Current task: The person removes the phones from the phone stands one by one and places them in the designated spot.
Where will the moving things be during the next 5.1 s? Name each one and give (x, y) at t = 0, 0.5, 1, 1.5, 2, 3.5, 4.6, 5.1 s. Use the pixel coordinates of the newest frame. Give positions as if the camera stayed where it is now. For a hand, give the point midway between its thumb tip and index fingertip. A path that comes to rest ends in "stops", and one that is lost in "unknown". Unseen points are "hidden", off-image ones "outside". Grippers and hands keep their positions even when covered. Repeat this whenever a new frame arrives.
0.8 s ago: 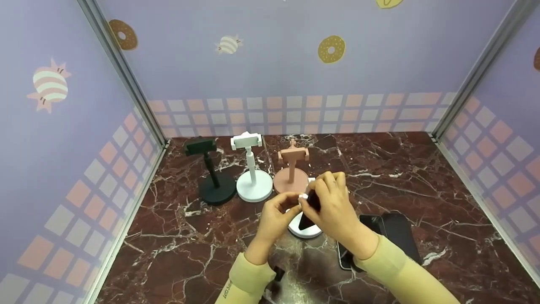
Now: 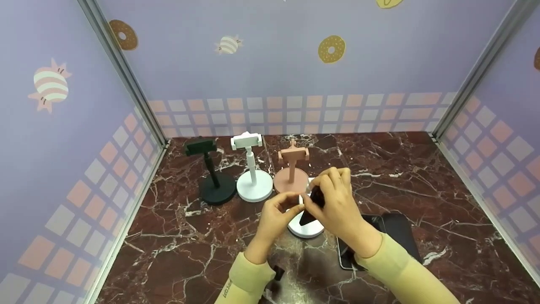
black smartphone: (313, 206) (319, 199) (329, 194) (343, 193) (352, 197) (364, 207) (398, 220) (419, 228)
white phone stand: (306, 213) (309, 212) (310, 210) (310, 211) (311, 211) (311, 211) (313, 208) (321, 198)
left hand: (301, 198) (301, 199) (301, 199) (301, 199) (301, 199) (302, 192) (305, 187) (314, 176)
right hand: (305, 186) (313, 181) (326, 175) (340, 174) (348, 177) (361, 187) (394, 196) (410, 200)

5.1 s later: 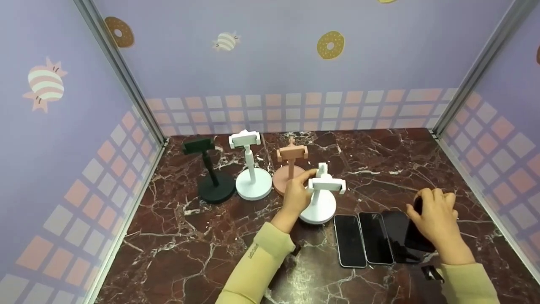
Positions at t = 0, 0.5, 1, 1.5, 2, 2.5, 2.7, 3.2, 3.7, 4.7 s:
black smartphone: (418, 226) (434, 232) (437, 234) (437, 236) (433, 236) (429, 235) stops
white phone stand: (320, 196) (329, 183) (336, 176) (334, 171) stops
left hand: (313, 174) (323, 160) (329, 153) stops
right hand: (410, 198) (420, 203) (422, 204) (421, 208) (415, 207) (409, 208) (405, 208) (402, 208) stops

